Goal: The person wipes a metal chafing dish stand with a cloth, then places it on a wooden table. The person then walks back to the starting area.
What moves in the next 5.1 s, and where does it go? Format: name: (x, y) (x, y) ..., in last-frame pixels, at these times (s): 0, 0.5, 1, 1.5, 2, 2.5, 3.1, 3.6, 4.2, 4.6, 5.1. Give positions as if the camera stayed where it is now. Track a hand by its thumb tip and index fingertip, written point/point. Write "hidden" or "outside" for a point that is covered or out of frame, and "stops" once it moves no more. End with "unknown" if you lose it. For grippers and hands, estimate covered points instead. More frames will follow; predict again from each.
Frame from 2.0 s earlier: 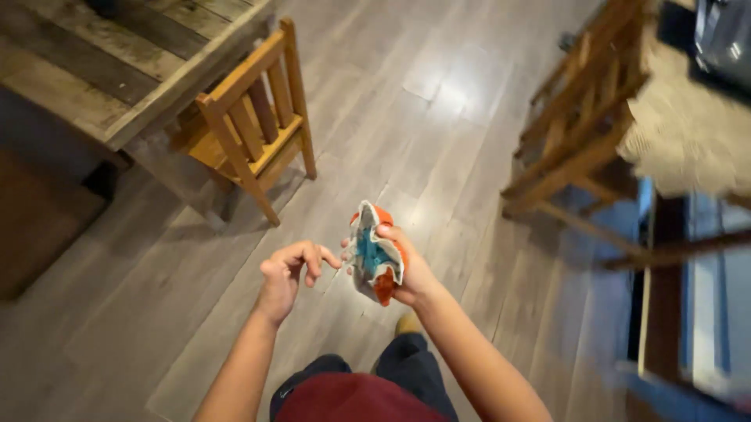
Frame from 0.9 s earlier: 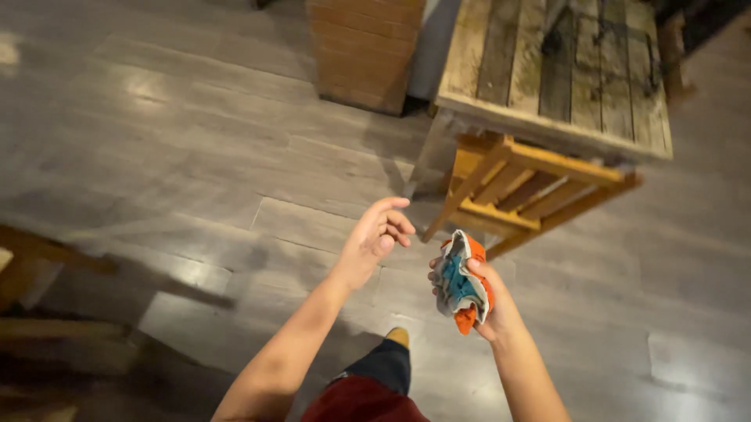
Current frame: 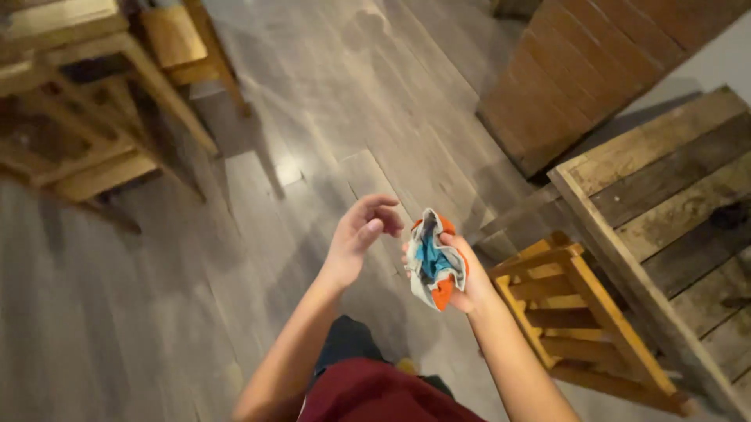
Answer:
orange, white and teal cloth: (434, 259) (463, 306) (493, 340) (497, 336) (482, 346) outside outside outside outside outside outside
left hand: (379, 224)/(394, 201) (397, 305)/(405, 279) (459, 347)/(464, 310) (480, 348)/(486, 321) (465, 386)/(459, 355) outside/(361, 421) outside outside outside outside unknown
right hand: (446, 237)/(417, 235) (472, 281)/(439, 281) (501, 312)/(469, 309) (506, 312)/(480, 310) (489, 320)/(461, 311) outside outside outside outside outside outside

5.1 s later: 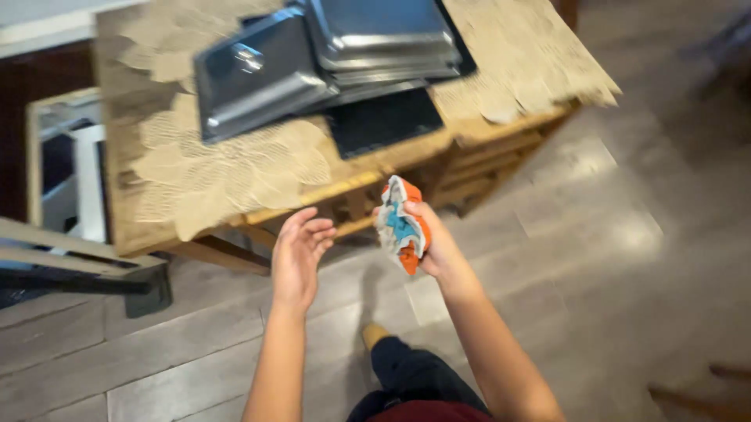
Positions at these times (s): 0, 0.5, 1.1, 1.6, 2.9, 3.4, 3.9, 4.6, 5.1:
orange, white and teal cloth: (402, 224) (348, 190) (497, 283) (603, 331) outside outside outside outside outside
left hand: (294, 226)/(312, 212) (251, 204)/(271, 196) (435, 227)/(450, 231) (549, 269)/(562, 276) outside outside outside outside outside
right hand: (410, 201)/(386, 193) (348, 166)/(331, 164) (521, 272)/(498, 255) (635, 326)/(612, 299) outside outside outside outside outside

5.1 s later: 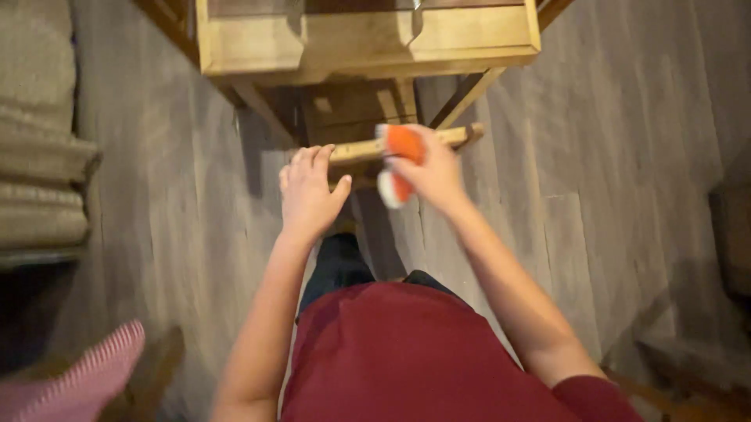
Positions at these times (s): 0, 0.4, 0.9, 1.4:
orange, white and teal cloth: (399, 158) (387, 170) (404, 177) (385, 181)
left hand: (347, 178)/(329, 146) (336, 189)/(329, 178) (343, 195)/(335, 186) (344, 196)/(338, 189)
right hand: (392, 161)/(405, 129) (384, 186)/(386, 155) (388, 185)/(392, 168) (366, 194)/(369, 174)

